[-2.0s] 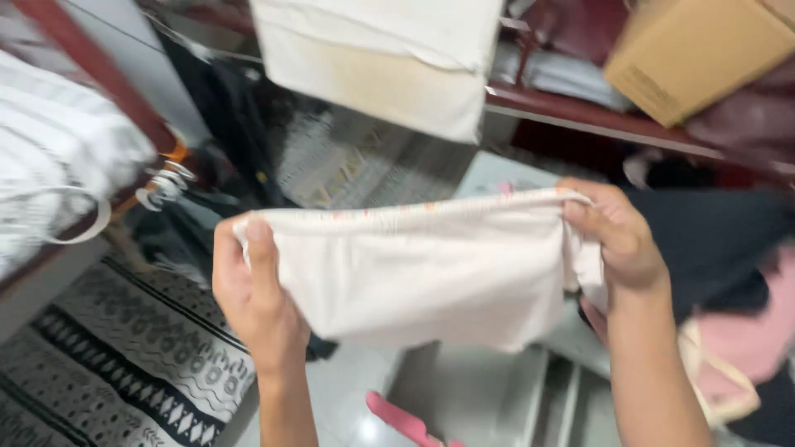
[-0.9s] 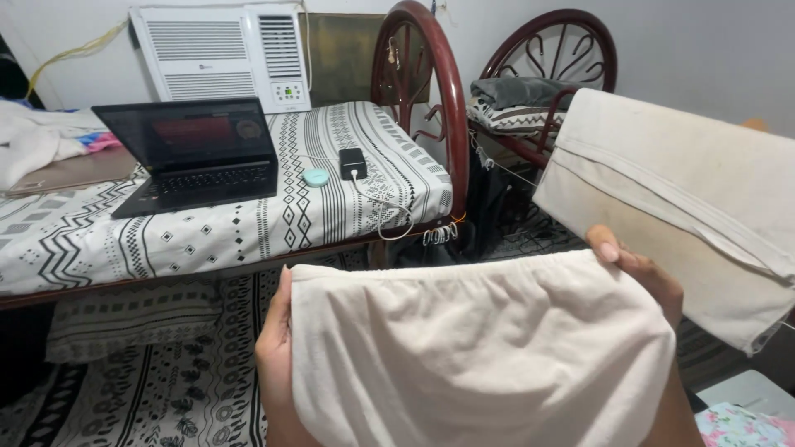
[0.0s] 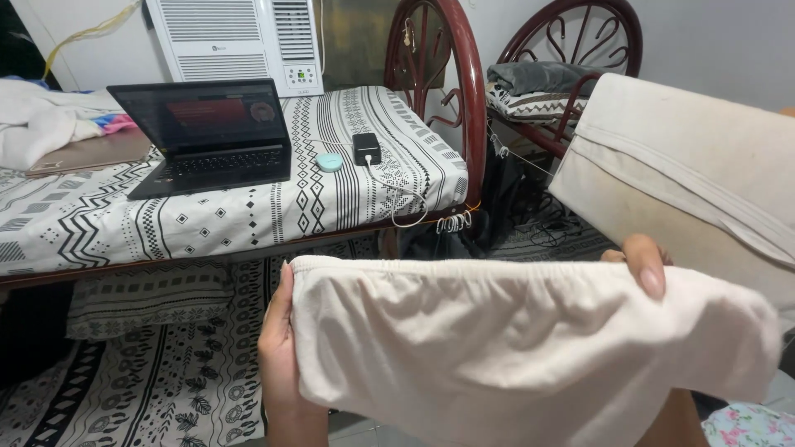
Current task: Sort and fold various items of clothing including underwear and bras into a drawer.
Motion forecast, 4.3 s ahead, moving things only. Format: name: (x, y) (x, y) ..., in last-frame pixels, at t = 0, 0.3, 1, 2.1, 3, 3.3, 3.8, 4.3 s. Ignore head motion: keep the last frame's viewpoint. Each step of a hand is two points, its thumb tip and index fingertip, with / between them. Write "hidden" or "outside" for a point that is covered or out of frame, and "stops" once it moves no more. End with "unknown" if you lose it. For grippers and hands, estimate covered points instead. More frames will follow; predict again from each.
pale pink underwear with orange flowers: (509, 348) (511, 372) (400, 387) (442, 385) (436, 403) (443, 368) (421, 301) (306, 224)
left hand: (281, 275)/(320, 271) (277, 283)/(322, 289) (280, 310)/(308, 304) (404, 339)/(380, 315) (415, 370)/(398, 348) (388, 330)/(387, 317) (376, 266)/(378, 258) (280, 194)/(295, 189)
right hand: (716, 305)/(654, 313) (728, 360)/(693, 367) (470, 379)/(461, 367) (453, 334)/(466, 324) (463, 386)/(470, 365) (454, 325)/(453, 322) (442, 247)/(441, 259) (316, 183)/(340, 175)

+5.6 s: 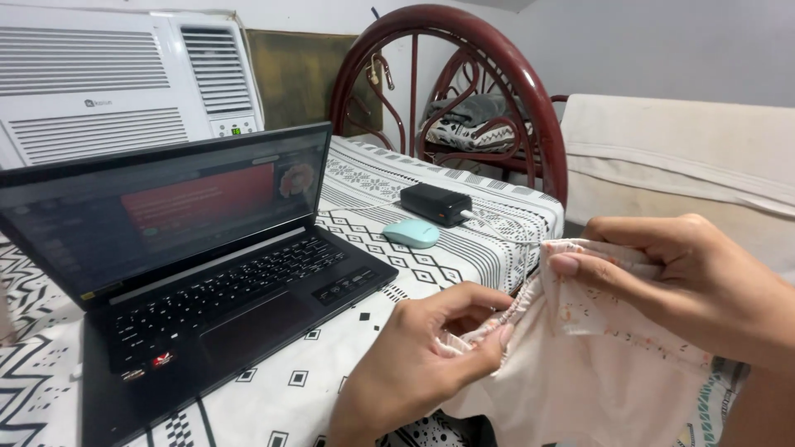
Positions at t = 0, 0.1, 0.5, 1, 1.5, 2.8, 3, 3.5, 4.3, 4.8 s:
pale pink underwear with orange flowers: (584, 360) (575, 362) (569, 352) (697, 359) outside outside outside outside outside outside
left hand: (508, 339)/(510, 305) (501, 341)/(504, 317) (499, 314)/(498, 300) (655, 330)/(656, 312) outside outside outside outside outside outside
right hand: (574, 269)/(577, 273) (565, 274)/(566, 277) (571, 277)/(559, 271) (710, 286)/(700, 286) outside outside outside outside outside outside

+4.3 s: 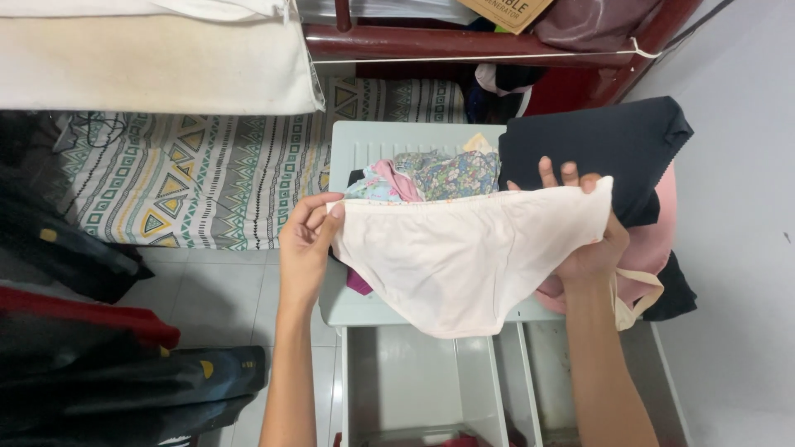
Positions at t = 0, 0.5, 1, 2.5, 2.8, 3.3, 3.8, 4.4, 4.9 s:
pale pink underwear with orange flowers: (460, 252) (433, 260) (424, 261) (446, 240) (459, 266) (466, 266) (458, 267) (459, 268) (450, 253)
left hand: (339, 210)/(341, 199) (337, 209)/(338, 198) (337, 210)/(337, 199) (393, 238)/(406, 213) (433, 232)/(434, 200) (444, 236)/(439, 216) (437, 227)/(423, 215) (441, 221)/(419, 181) (449, 272)/(441, 236)
right hand: (593, 202)/(586, 192) (487, 216)/(482, 208) (434, 210)/(431, 187) (418, 249)/(430, 229) (486, 229)/(483, 223) (498, 220)/(492, 216) (488, 210)/(492, 206) (445, 219)/(460, 180) (430, 208)/(449, 198)

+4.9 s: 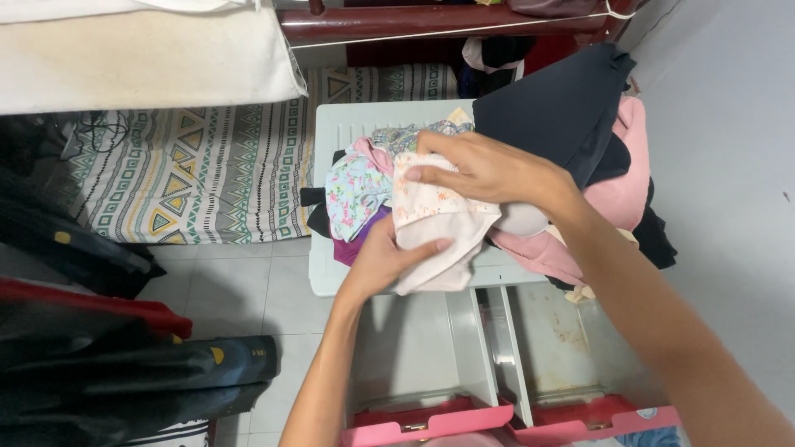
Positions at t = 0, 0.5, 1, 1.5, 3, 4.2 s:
pale pink underwear with orange flowers: (437, 221) (421, 208) (405, 207) (403, 205) (419, 198) (414, 211)
left hand: (437, 241)/(429, 206) (345, 235)/(356, 233) (322, 225)/(335, 223) (308, 213)/(320, 231) (334, 223)/(358, 208) (358, 240)/(369, 212)
right hand: (412, 175)/(433, 166) (460, 139)/(473, 153) (466, 147)/(477, 164) (478, 144)/(488, 158) (495, 153)/(468, 151) (477, 211)/(460, 180)

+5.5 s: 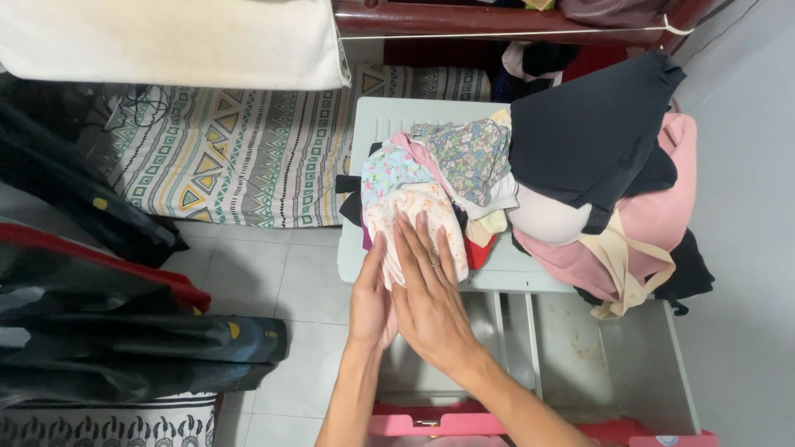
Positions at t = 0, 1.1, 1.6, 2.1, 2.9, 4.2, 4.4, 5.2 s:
pale pink underwear with orange flowers: (417, 223) (437, 296) (435, 295) (433, 310) (437, 328) (417, 352) (417, 357) (410, 353)
left hand: (376, 244)/(404, 222) (421, 270)/(423, 259) (412, 265)/(424, 260) (414, 274)/(427, 271) (422, 294)/(431, 292) (412, 320)/(413, 316) (415, 324)/(417, 319) (401, 303)/(399, 305)
right hand: (399, 286)/(401, 224) (466, 256)/(454, 242) (465, 262)/(455, 251) (463, 284)/(449, 274) (468, 305)/(452, 295) (452, 332)/(451, 332) (441, 332)/(454, 329) (406, 339)/(403, 332)

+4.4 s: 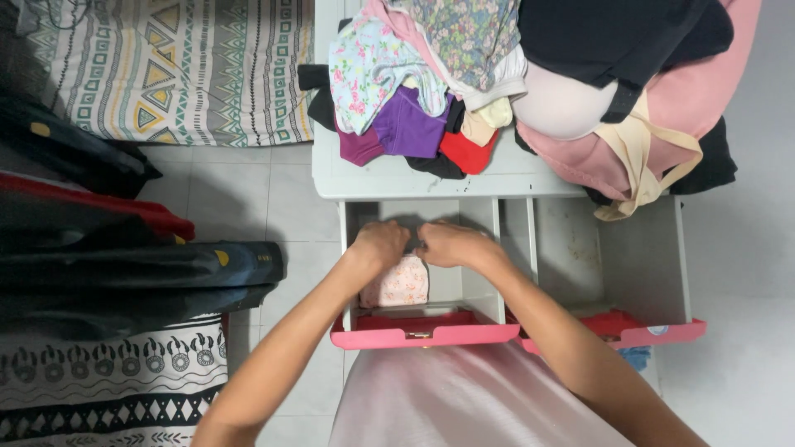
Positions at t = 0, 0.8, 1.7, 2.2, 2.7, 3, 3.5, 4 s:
green-gray floral underwear: (466, 35) (466, 35) (466, 35) outside (439, 1) (429, 13) (452, 24) (431, 127)
left hand: (394, 247)/(395, 241) (376, 228)/(374, 231) (393, 130)/(404, 107) (442, 109)/(430, 52) (462, 96)/(430, 60) (423, 88)/(404, 70) (356, 96)/(351, 51) (302, 68)/(304, 50)
right hand: (421, 255)/(434, 250) (386, 262)/(382, 256) (475, 109)/(475, 74) (489, 58)/(485, 28) (472, 79)/(469, 45) (459, 84)/(466, 25) (549, 43)/outside (544, 26)/outside

